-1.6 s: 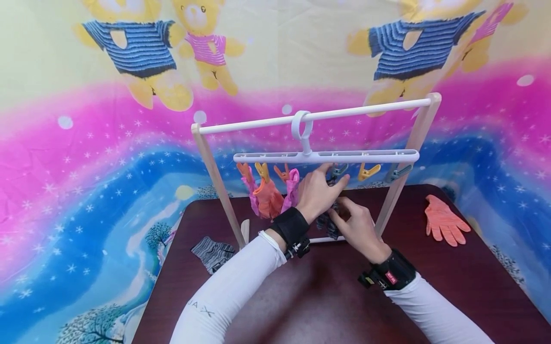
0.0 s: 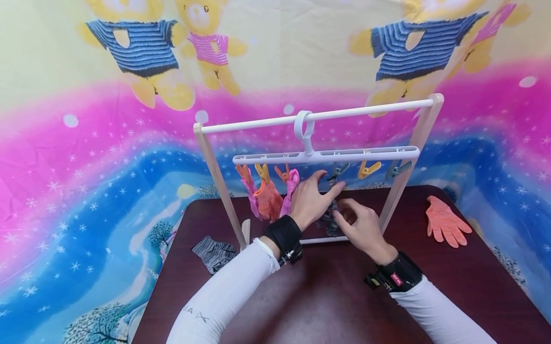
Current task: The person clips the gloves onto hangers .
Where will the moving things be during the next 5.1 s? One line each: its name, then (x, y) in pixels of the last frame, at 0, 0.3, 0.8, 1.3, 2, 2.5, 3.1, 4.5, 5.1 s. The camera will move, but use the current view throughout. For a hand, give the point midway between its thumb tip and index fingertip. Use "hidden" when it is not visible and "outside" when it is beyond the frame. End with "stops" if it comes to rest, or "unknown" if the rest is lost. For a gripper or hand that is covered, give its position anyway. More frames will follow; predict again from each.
left hand: (337, 177) (335, 179) (331, 181) (327, 185) (322, 196) (320, 205) (317, 214) (310, 237) (299, 245)
right hand: (339, 210) (340, 211) (343, 211) (346, 212) (348, 218) (349, 221) (351, 226) (349, 244) (344, 251)

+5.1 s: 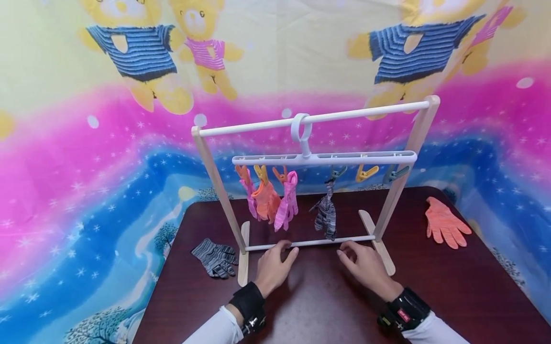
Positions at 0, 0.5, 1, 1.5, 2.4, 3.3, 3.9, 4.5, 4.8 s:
grey striped knit glove: (214, 258) (214, 258) (214, 258) (214, 258) (214, 258) (218, 257) (217, 267) (214, 271) (213, 272)
left hand: (297, 247) (285, 251) (268, 252) (245, 253) (214, 245) (221, 249) (217, 263) (213, 269) (210, 272)
right hand: (343, 252) (335, 257) (327, 260) (316, 265) (291, 273) (275, 271) stops

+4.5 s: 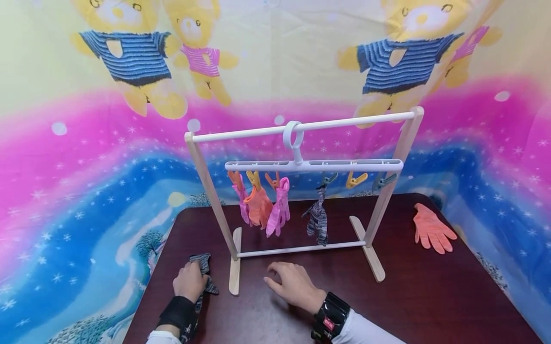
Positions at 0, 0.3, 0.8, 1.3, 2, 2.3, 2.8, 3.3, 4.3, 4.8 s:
grey striped knit glove: (205, 277) (204, 279) (205, 282) (210, 282) (225, 283) (233, 285) (246, 286) (259, 282) (279, 278) (287, 271)
left hand: (204, 276) (200, 279) (202, 279) (210, 276) (226, 280) (234, 283) (247, 285) (261, 284) (280, 282) (289, 272)
right hand: (269, 277) (269, 277) (270, 274) (266, 275) (264, 282) (265, 282) (270, 280) (282, 275) (301, 268) (307, 261)

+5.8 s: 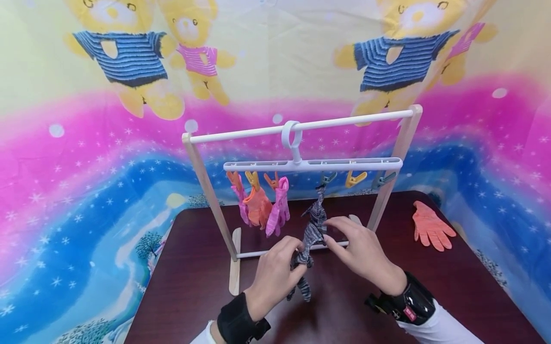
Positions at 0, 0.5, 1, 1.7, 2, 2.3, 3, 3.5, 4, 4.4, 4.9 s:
grey striped knit glove: (305, 258) (315, 254) (329, 251) (333, 249) (331, 249) (331, 249) (339, 243) (342, 233) (340, 221) (338, 217) (335, 211)
left hand: (309, 257) (318, 252) (333, 248) (337, 243) (336, 244) (335, 244) (343, 239) (346, 230) (344, 221) (341, 216) (339, 211)
right hand: (328, 230) (336, 218) (343, 207) (355, 187) (354, 183) (353, 181) (357, 172) (356, 175) (355, 176) (355, 179) (351, 180)

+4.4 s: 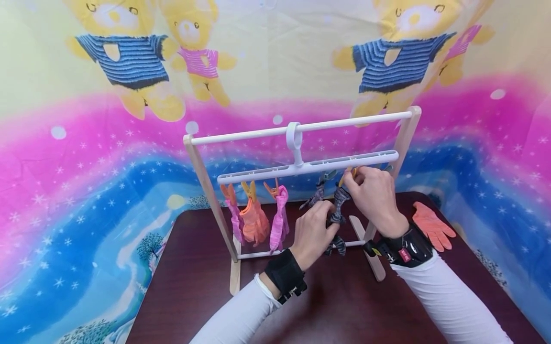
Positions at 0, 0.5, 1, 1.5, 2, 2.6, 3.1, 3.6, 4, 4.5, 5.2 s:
left hand: (340, 216) (339, 211) (340, 211) (340, 211) (340, 211) (339, 208) (337, 213) (334, 221) (331, 227) (330, 237) (335, 252)
right hand: (354, 179) (350, 181) (350, 182) (347, 182) (346, 182) (347, 185) (354, 190) (354, 203) (354, 214) (353, 224) (357, 240)

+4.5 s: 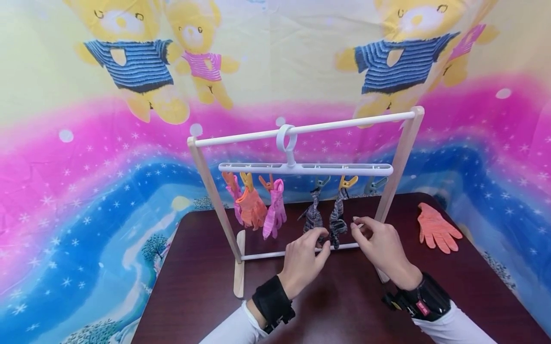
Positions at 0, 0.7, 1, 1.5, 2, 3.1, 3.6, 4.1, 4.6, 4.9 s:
orange knit glove: (437, 227) (437, 227) (437, 227) (437, 227) (437, 227) (437, 227) (437, 223) (431, 228) (421, 236) (418, 237)
left hand: (333, 238) (339, 253) (345, 261) (354, 264) (361, 268) (382, 278) (388, 284) (386, 285) (383, 286) (379, 283)
right hand: (356, 225) (361, 241) (368, 246) (376, 247) (388, 245) (416, 237) (421, 237) (426, 245) (425, 250) (425, 253)

